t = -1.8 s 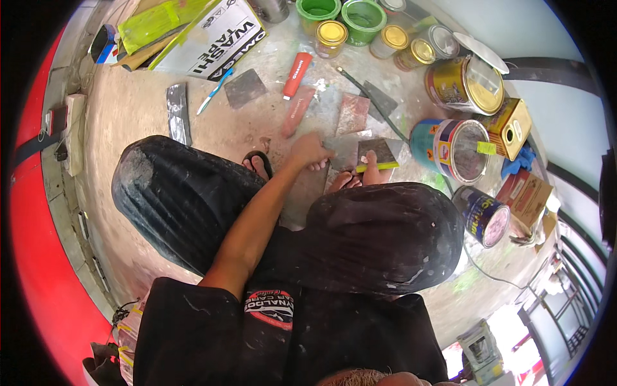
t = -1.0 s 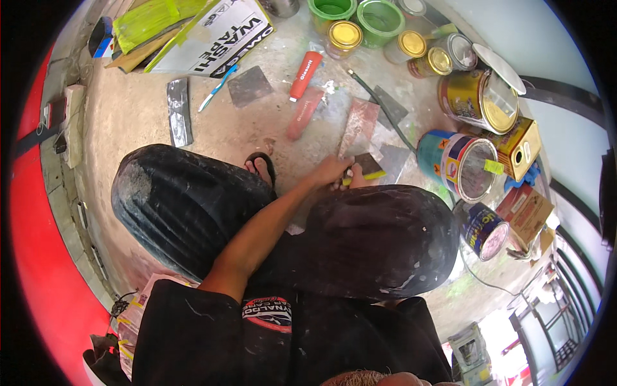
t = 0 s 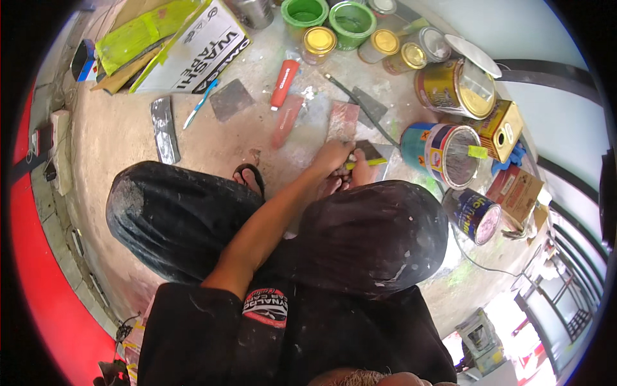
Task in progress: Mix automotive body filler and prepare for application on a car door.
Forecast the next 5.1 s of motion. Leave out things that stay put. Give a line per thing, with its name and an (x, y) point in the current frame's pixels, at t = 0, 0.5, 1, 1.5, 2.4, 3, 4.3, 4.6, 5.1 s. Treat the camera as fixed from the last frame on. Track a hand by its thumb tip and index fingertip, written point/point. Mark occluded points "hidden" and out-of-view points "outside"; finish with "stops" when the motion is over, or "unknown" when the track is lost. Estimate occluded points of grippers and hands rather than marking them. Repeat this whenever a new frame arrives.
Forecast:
wide scraper with yellow grip: (367, 154) (342, 169) (361, 159) (395, 156) (353, 165) (356, 173) (351, 171) (352, 157) (347, 164)
left hand: (350, 145)/(344, 162) (336, 155)/(329, 171) (346, 148)/(341, 166) (352, 161)/(362, 143) (341, 156)/(332, 177) (342, 157)/(337, 174) (340, 163)/(327, 180) (338, 151)/(333, 169) (334, 155)/(328, 174)
right hand: (354, 155)/(351, 155) (363, 151)/(367, 150) (353, 153)/(358, 152) (391, 149)/(389, 153) (342, 163)/(344, 167) (347, 157)/(346, 161) (343, 161)/(341, 169) (342, 155)/(341, 159) (338, 158)/(339, 158)

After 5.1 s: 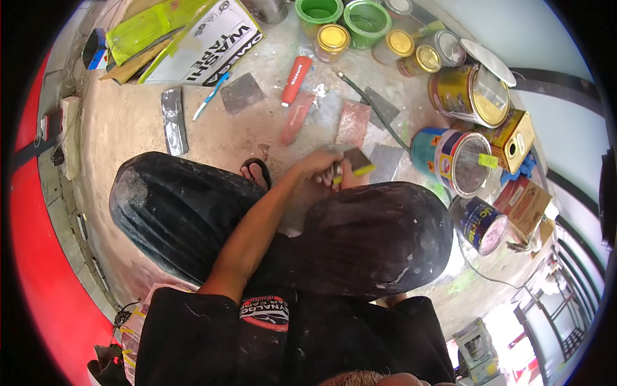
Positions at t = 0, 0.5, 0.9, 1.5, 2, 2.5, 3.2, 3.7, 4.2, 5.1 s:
wide scraper with yellow grip: (357, 163) (351, 166) (383, 155) (377, 163) (361, 178) (369, 164) (359, 164) (359, 173) (389, 165) (368, 168)
shiny metal spreader plate: (337, 151) (337, 151) (337, 151) (337, 151) (337, 151) (337, 151) (337, 151) (337, 151) (337, 151) (353, 163)
left hand: (344, 154)/(337, 172) (338, 148)/(332, 167) (340, 138)/(331, 129) (329, 151)/(321, 150) (348, 180)/(335, 197) (355, 157)/(350, 175) (343, 155)/(340, 173) (345, 161)/(337, 181) (339, 163)/(329, 158) (362, 156)/(355, 161)
right hand: (347, 157)/(348, 157) (341, 159)/(345, 159) (378, 150)/(377, 152) (372, 158)/(372, 161) (361, 160)/(363, 164) (359, 164)/(362, 165) (351, 158)/(353, 161) (344, 154)/(344, 159) (373, 163)/(369, 171) (362, 166)/(364, 164)

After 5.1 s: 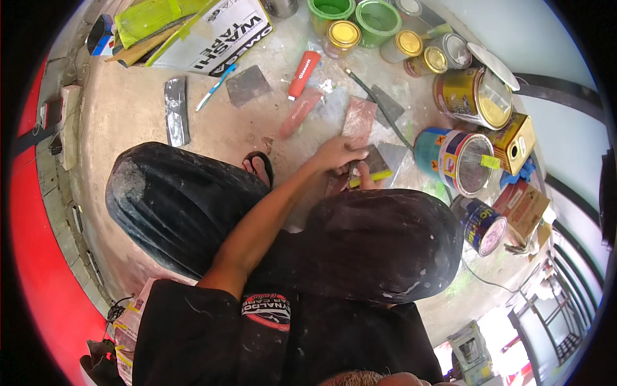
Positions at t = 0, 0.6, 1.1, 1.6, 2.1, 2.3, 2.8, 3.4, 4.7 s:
wide scraper with yellow grip: (371, 166) (403, 160) (405, 156) (412, 144) (403, 145) (425, 150) (401, 152) (425, 141) (383, 100)
shiny metal spreader plate: (363, 163) (371, 164) (364, 120) (375, 124) (368, 123) (372, 120) (402, 115) (362, 120) (364, 147)
left hand: (366, 154)/(358, 159) (371, 160)/(374, 149) (362, 107)/(364, 104) (391, 107)/(400, 117) (369, 85)/(388, 110) (377, 102)/(377, 99) (380, 83)/(401, 107) (367, 77)/(361, 87) (368, 93)/(364, 107)
right hand: (365, 164)/(367, 162) (400, 155)/(396, 160) (405, 149)/(400, 152) (397, 133)/(396, 129) (391, 137)/(390, 134) (419, 139)/(412, 137) (387, 130)/(387, 126) (439, 140)/(419, 126) (390, 144)/(369, 133)

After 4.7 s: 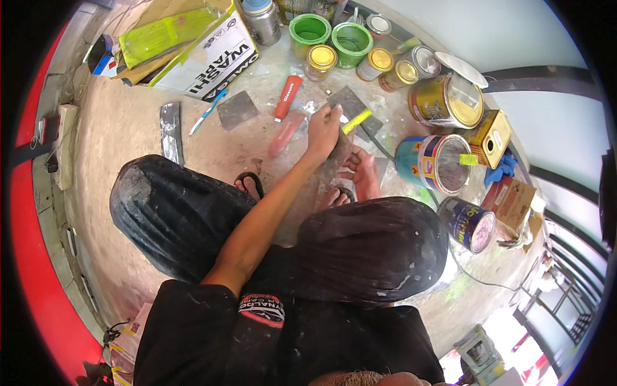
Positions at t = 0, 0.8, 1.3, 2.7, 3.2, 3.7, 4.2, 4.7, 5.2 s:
wide scraper with yellow grip: (350, 109) (335, 157) (351, 155) stops
shiny metal spreader plate: (339, 154) (363, 161) (350, 161) (325, 129) (331, 130) (330, 154) (303, 134) (348, 145) (367, 144)
grey metal mixing plate: (380, 171) (380, 171) (380, 171) (380, 171) (371, 174) (366, 160) (331, 101) (339, 87) (320, 61)
left hand: (342, 110)/(340, 123) (340, 152)/(337, 150) (289, 107)/(281, 100) (318, 104)/(320, 109) (321, 104)/(325, 111) (367, 141)/(354, 148) (324, 92)/(327, 104) (337, 92)/(343, 99) (307, 61)/(304, 59)
right hand: (366, 153)/(346, 147) (374, 155)/(369, 151) (358, 156)/(358, 152) (373, 172)/(384, 172) (370, 174)/(388, 174) (386, 144)/(381, 151) (379, 159)/(373, 170) (341, 168)/(348, 140) (379, 147)/(380, 135)

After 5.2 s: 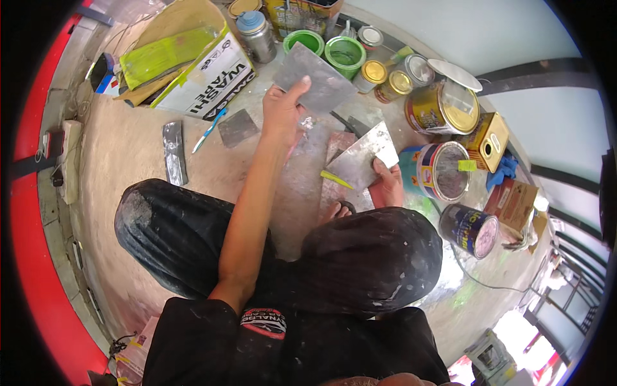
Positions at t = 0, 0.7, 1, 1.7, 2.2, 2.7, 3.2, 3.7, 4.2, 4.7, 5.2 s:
shiny metal spreader plate: (364, 158) (339, 180) stops
grey metal mixing plate: (314, 80) (392, 14) (412, 55) (459, 110) (456, 114) (464, 147) (431, 151) (419, 154) (450, 167) (471, 150) (450, 132)
narrow putty knife with yellow-green handle: (462, 165) (462, 165) (462, 165) (459, 164) (441, 175) (441, 173) (447, 174) (453, 183) (485, 204) (445, 165) (437, 152)
left hand: (303, 80)/(300, 77) outside (413, 32)/(412, 29) (421, 80)/(416, 75) (418, 82)/(410, 81) (423, 120)/(415, 121) (409, 123)/(400, 127) (403, 129)/(388, 134) (423, 137)/(415, 148) (426, 100)/(430, 111) (406, 89)/(419, 115)
right hand: (377, 160)/(378, 149) (346, 179)/(349, 175) (351, 180)/(356, 173) (445, 168)/(444, 166) (451, 174)/(450, 174) (450, 171)/(449, 171) (447, 178)/(448, 176) (466, 196)/(468, 208) (491, 218)/(484, 232) (450, 187)/(449, 194) (448, 176)/(444, 171)

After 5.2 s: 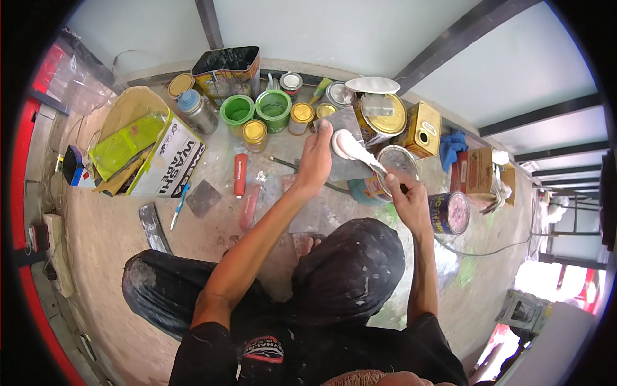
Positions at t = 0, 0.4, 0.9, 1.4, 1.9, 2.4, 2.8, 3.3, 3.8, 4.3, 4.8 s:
grey metal mixing plate: (345, 145) (343, 149) (333, 150) (295, 23) (166, 133) (175, 110) (169, 114) (229, 133) (249, 149) (245, 151) (235, 151)
narrow putty knife with yellow-green handle: (370, 161) (373, 154) (398, 144) (417, 174) (397, 183) (397, 183) (397, 183) hidden hidden hidden hidden
red hardener tube: (240, 176) (240, 176) (240, 176) (240, 176) (240, 183) (247, 181) (287, 185) (285, 122) (275, 125) (271, 127) (268, 123)
left hand: (325, 120)/(345, 136) (327, 125)/(343, 131) (308, 123)/(328, 131) outside (122, 111)/(155, 101) (128, 97)/(159, 85) (133, 104)/(158, 95) (198, 101)/(229, 108) (220, 104)/(251, 116) (212, 104)/(247, 116) (202, 105)/(238, 115)
right hand: (388, 176)/(385, 174) (391, 172)/(397, 163) (408, 172)/(402, 167) (412, 173)/(421, 165) (242, 177)/(250, 168) (249, 177)/(248, 174) (276, 158)/(276, 166) (289, 105)/(303, 128) (279, 105)/(296, 121) (271, 105)/(297, 125) (266, 107)/(298, 119)

